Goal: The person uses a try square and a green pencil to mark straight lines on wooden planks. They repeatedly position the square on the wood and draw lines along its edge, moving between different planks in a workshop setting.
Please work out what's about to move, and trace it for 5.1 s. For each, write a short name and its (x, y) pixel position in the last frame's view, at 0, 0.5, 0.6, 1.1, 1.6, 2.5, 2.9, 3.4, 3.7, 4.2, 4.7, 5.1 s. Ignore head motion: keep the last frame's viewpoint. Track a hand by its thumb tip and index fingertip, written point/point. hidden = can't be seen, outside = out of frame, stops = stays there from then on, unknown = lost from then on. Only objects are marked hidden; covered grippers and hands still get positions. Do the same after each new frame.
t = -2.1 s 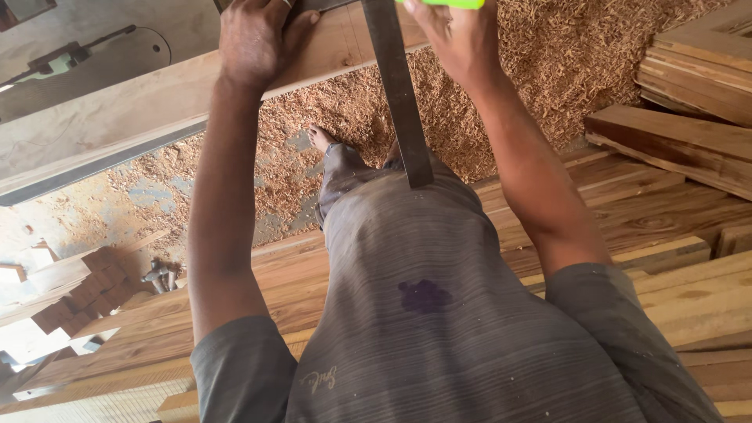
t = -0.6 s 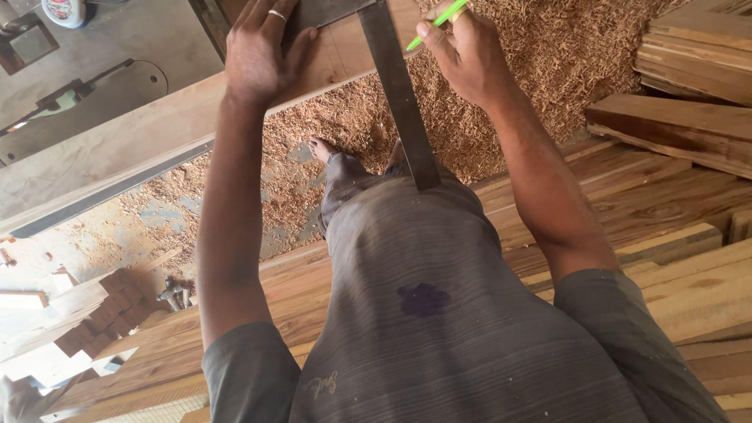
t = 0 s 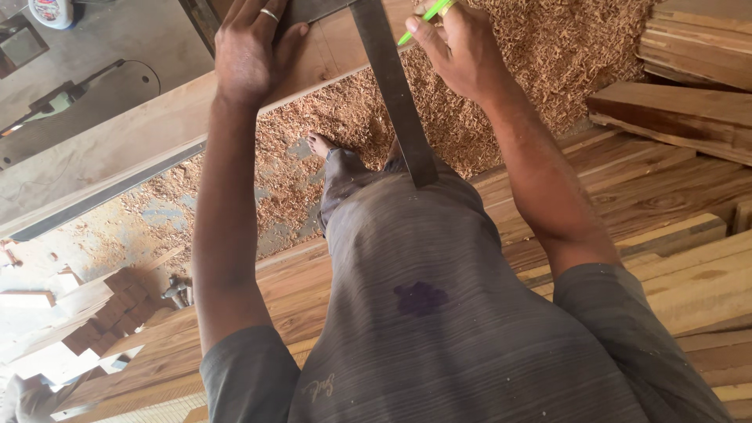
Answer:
black metal try square: (384, 59) (384, 57) (382, 57) (384, 57) (355, 5) outside outside outside outside outside stops
bright green pen: (427, 18) (424, 15) (415, 10) (428, 18) outside outside outside outside outside outside outside outside
long planed wooden plank: (159, 123) (159, 123) (159, 123) (159, 123) (159, 123) (144, 145) (135, 141) (147, 126) stops
left hand: (299, 28)/outside (299, 28)/outside (299, 28)/outside (301, 27)/outside outside outside/(141, 13) (160, 2)/(137, 8) (206, 24)/outside (220, 32)/(209, 2) (222, 29)/(218, 4) stops
right hand: (414, 22)/(420, 18) (410, 20)/(418, 15) (409, 13)/(417, 7) (403, 15)/(408, 7) outside (405, 56)/outside (402, 38)/outside outside outside outside stops

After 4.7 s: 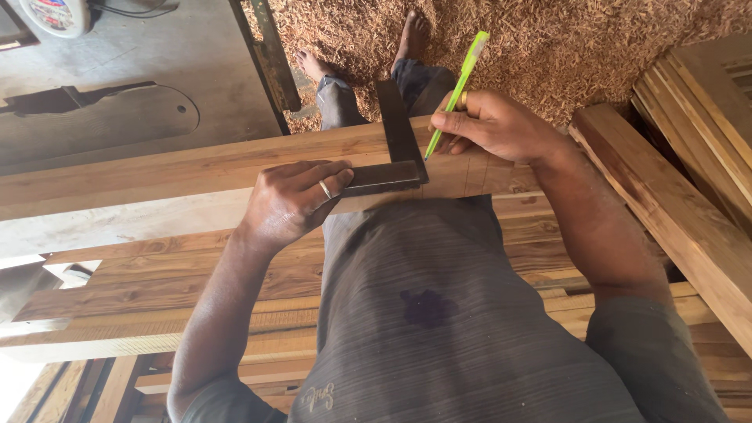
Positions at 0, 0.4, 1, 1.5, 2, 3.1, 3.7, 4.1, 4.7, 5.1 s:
black metal try square: (402, 139) (402, 139) (403, 139) (403, 139) (404, 139) (453, 134) stops
bright green pen: (458, 94) (456, 95) (456, 95) (454, 89) (506, 90) (512, 89) (511, 89) (510, 90) (502, 84) (519, 121)
left hand: (340, 186)/(347, 176) (339, 185)/(346, 176) (341, 185)/(346, 176) (340, 190)/(347, 177) (343, 189)/(346, 178) (389, 183)/(395, 169) stops
right hand: (439, 119)/(432, 128) (439, 117)/(431, 127) (438, 118)/(429, 126) (432, 116)/(432, 121) (473, 128)/(466, 131) (491, 116)/(481, 120) (490, 118)/(480, 123) (490, 118)/(480, 123) (476, 113)/(476, 113) (487, 142)/(483, 140)

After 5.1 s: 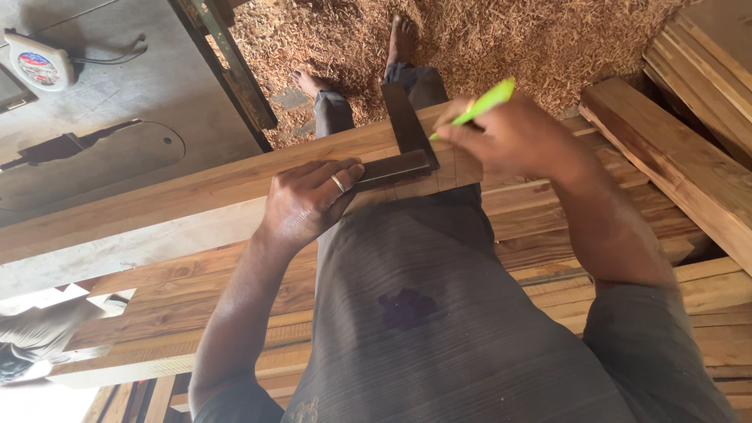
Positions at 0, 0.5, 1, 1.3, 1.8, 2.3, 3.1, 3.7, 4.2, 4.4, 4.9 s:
black metal try square: (409, 132) (366, 168) (56, 318) (71, 360) (22, 370) outside outside outside outside outside outside
bright green pen: (475, 109) (552, 67) (321, 162) (153, 242) (9, 252) outside outside outside outside stops
long planed wooden plank: (194, 209) (194, 209) (194, 209) (194, 209) (29, 219) outside outside stops
left hand: (355, 182)/(358, 170) (337, 198)/(325, 184) (135, 346)/(135, 334) (135, 378)/(137, 369) (91, 388)/(94, 383) outside outside outside outside outside outside
right hand: (444, 135)/(444, 133) (505, 86)/(493, 76) (280, 167)/(285, 153) (157, 266)/(109, 218) (54, 280)/outside (21, 287)/outside outside outside stops

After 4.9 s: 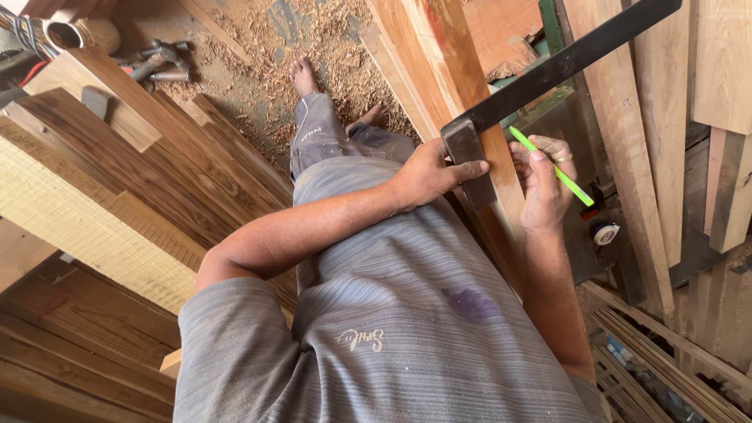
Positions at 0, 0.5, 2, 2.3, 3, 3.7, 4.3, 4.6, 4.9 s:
black metal try square: (526, 88) (524, 85) (535, 75) (530, 80) (527, 81) (506, 50) stops
bright green pen: (551, 166) (550, 166) (557, 105) (570, 102) (573, 109) (571, 128) stops
left hand: (484, 168)/(481, 159) (486, 163)/(483, 153) (484, 163)/(484, 157) (484, 162)/(484, 160) (484, 161)/(484, 158) (473, 129)/(474, 125) (472, 126)/(469, 124) stops
right hand: (539, 153)/(536, 139) (538, 152)/(536, 140) (511, 101)/(510, 99) (522, 94)/(522, 96) (535, 95)/(534, 94) (560, 119)/(550, 113) stops

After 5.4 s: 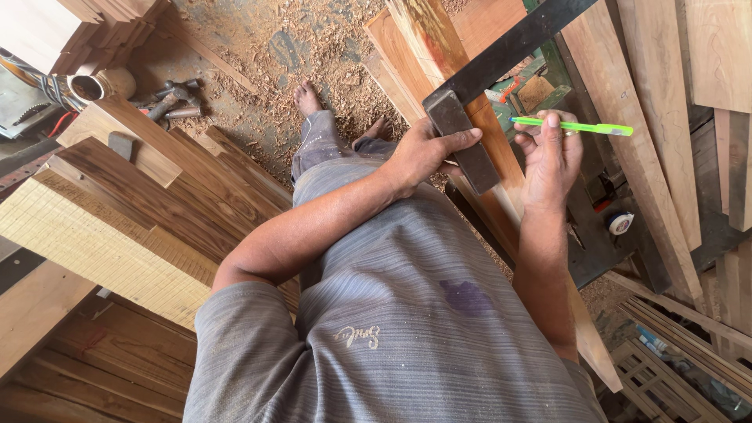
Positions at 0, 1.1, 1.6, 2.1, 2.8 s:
bright green pen: (572, 126) (527, 76) (540, 65) (497, 104) (523, 77)
right hand: (555, 116)/(545, 114) (485, 72)/(482, 72) (491, 66)/(490, 66) (475, 75)/(484, 71) (487, 68)/(489, 70)

